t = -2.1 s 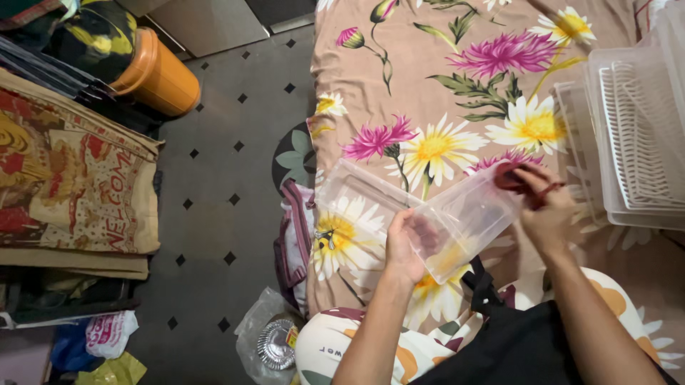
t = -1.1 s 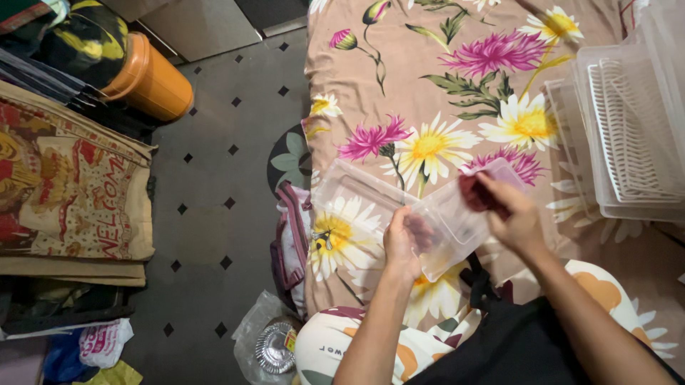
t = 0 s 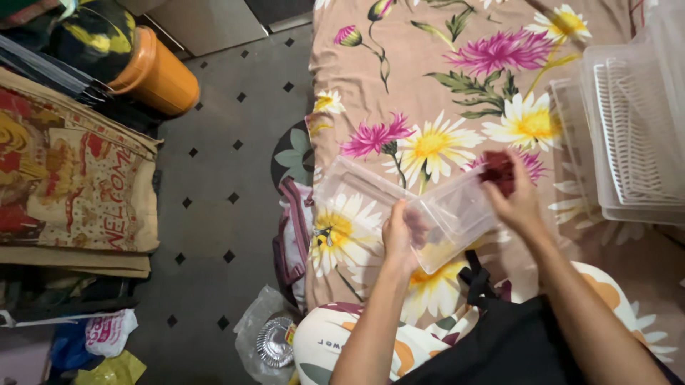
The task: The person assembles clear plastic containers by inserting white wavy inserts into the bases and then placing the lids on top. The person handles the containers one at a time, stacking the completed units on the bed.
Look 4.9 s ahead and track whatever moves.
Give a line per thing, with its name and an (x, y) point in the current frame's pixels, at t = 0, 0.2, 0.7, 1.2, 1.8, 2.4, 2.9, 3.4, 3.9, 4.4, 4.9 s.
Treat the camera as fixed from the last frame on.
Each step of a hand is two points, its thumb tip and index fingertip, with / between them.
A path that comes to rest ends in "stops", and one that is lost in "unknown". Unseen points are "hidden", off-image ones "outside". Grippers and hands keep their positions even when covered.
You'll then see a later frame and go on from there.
clear plastic container base: (462, 219) (464, 216) (469, 216) (471, 213) (483, 209) (493, 209) (510, 229) (494, 222) (480, 215) (485, 198) (484, 199)
dark red cloth: (498, 173) (513, 164) (476, 189) (452, 216) (441, 224) (457, 225) (505, 201) (555, 183) (550, 204) (545, 186) (464, 234)
left hand: (401, 199)/(414, 214) (405, 200)/(421, 216) (401, 201)/(410, 224) (403, 200)/(414, 220) (404, 201)/(434, 199) (407, 193)/(455, 208) (462, 211)/(446, 235) (443, 209)/(427, 237) (406, 199)/(401, 230) (422, 207)/(440, 227) (417, 203)/(449, 211)
right hand: (486, 184)/(507, 153) (503, 170)/(504, 154) (470, 198)/(462, 180) (444, 226)/(438, 203) (426, 239)/(421, 214) (443, 236)/(437, 209) (502, 209)/(502, 194) (550, 173)/(546, 179) (555, 175)/(538, 181) (546, 177)/(534, 175) (433, 241)/(430, 228)

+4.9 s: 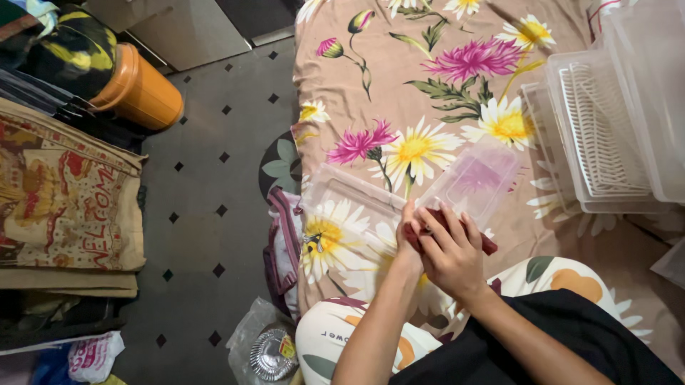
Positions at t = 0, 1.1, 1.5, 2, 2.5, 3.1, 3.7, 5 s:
clear plastic container base: (467, 195) (463, 198) (460, 205) (466, 201) (467, 203) (475, 204) (494, 219) (472, 197)
dark red cloth: (449, 227) (445, 206) (477, 175) (427, 205) (463, 181) (535, 148) (531, 181) (564, 184)
left hand: (403, 202)/(435, 208) (397, 190)/(407, 214) (395, 194)/(409, 211) (389, 194)/(405, 206) (398, 197)/(412, 211) (422, 195)/(428, 214) (454, 205)/(452, 220) (375, 199)/(379, 229)
right hand: (421, 235)/(417, 222) (437, 218)/(438, 191) (471, 182)/(466, 164) (426, 225)/(417, 207) (449, 211)/(451, 186) (525, 163)/(525, 149) (508, 188)/(517, 185) (565, 176)/(584, 158)

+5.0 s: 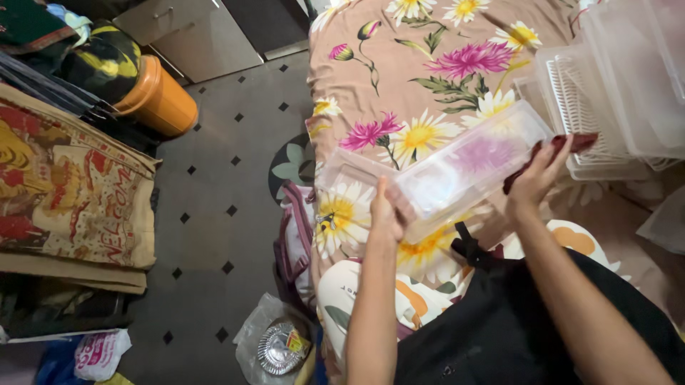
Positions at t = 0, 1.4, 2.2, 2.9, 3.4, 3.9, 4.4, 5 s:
clear plastic container base: (469, 169) (472, 190) (460, 190) (465, 186) (456, 183) (451, 178) (446, 185) (467, 175)
dark red cloth: (548, 156) (467, 186) (509, 172) (518, 162) (445, 148) (433, 182) (483, 150) (517, 187)
left hand: (382, 174)/(386, 200) (403, 174)/(425, 168) (398, 173)/(415, 182) (404, 160)/(409, 189) (397, 162)/(406, 186) (386, 167)/(404, 176) (393, 170)/(401, 188) (394, 164)/(387, 165)
right hand: (548, 147)/(564, 134) (430, 214)/(426, 197) (509, 169)/(513, 161) (530, 144)/(524, 152) (438, 156)/(433, 159) (406, 208)/(396, 184) (478, 158)/(483, 139) (541, 157)/(521, 154)

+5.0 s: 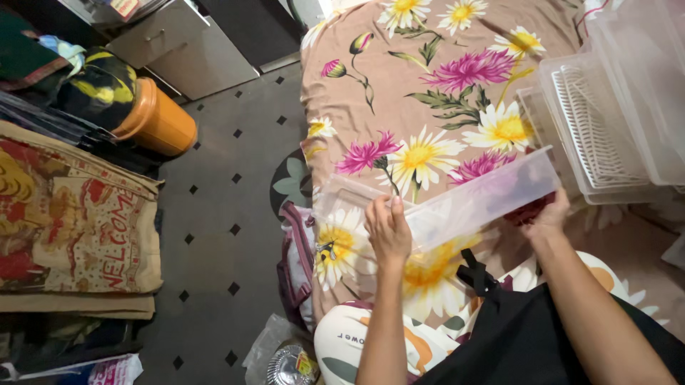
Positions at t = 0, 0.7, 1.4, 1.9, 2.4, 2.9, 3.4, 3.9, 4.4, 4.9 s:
clear plastic container base: (476, 203) (452, 190) (473, 201) (480, 208) (482, 207) (465, 204) (461, 158) (471, 158) (465, 176) (476, 193)
dark red cloth: (531, 210) (530, 203) (449, 244) (508, 190) (455, 227) (496, 197) (454, 220) (453, 217) (453, 214) (453, 226)
left hand: (395, 201)/(388, 198) (388, 206)/(379, 189) (430, 201)/(430, 198) (442, 204)/(440, 201) (429, 204)/(429, 202) (418, 195)/(407, 183) (465, 212)/(443, 196) (454, 200)/(440, 183) (437, 192)/(416, 189) (448, 197)/(428, 192)
right hand: (556, 177)/(533, 174) (559, 177)/(545, 178) (434, 242)/(426, 239) (502, 200)/(504, 197) (451, 273)/(432, 247) (510, 222)/(497, 213) (450, 242)/(447, 209) (467, 238)/(450, 225) (458, 243)/(445, 226) (454, 258)/(439, 236)

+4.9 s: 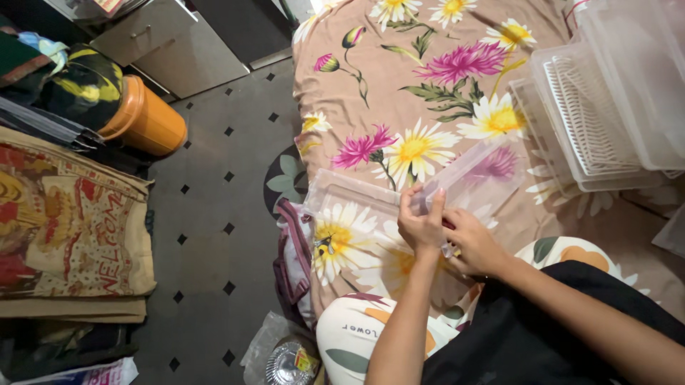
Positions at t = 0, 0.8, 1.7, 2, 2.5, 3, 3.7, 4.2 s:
clear plastic container base: (467, 187) (431, 154) (425, 172) (459, 170) (454, 196) (458, 193) (437, 160) (425, 172)
dark red cloth: (445, 220) hidden (445, 209) (435, 205) (495, 168) (418, 204) (433, 203) (444, 202)
left hand: (440, 192)/(420, 187) (461, 198)/(425, 179) (432, 191)/(409, 186) (455, 209)/(419, 182) (409, 206)/(398, 191) (411, 200)/(401, 191) (452, 201)/(411, 180) (427, 191)/(396, 176)
right hand: (448, 252)/(432, 230) (454, 228)/(450, 219) (467, 245)/(448, 235) (433, 220)/(429, 208) (499, 212)/(482, 186) (437, 248)/(424, 234) (443, 246)/(436, 238) (452, 228)/(441, 218)

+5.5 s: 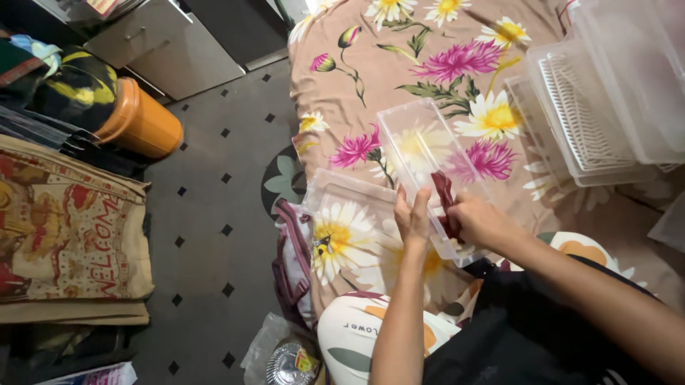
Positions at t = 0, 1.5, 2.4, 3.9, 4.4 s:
clear plastic container base: (432, 176) (431, 175) (399, 180) (443, 157) (438, 155)
dark red cloth: (445, 203) (441, 241) (489, 173) (548, 177) (548, 177)
clear shallow plastic container: (360, 214) (360, 214) (360, 214) (392, 197) (391, 194)
left hand: (425, 186)/(413, 172) (413, 189)/(410, 177) (385, 189)/(380, 184) (386, 218)/(368, 195) outside
right hand: (459, 234)/(457, 230) (437, 240)/(447, 245) (473, 208)/(492, 189) (489, 192)/(491, 181) (495, 189)/(495, 182)

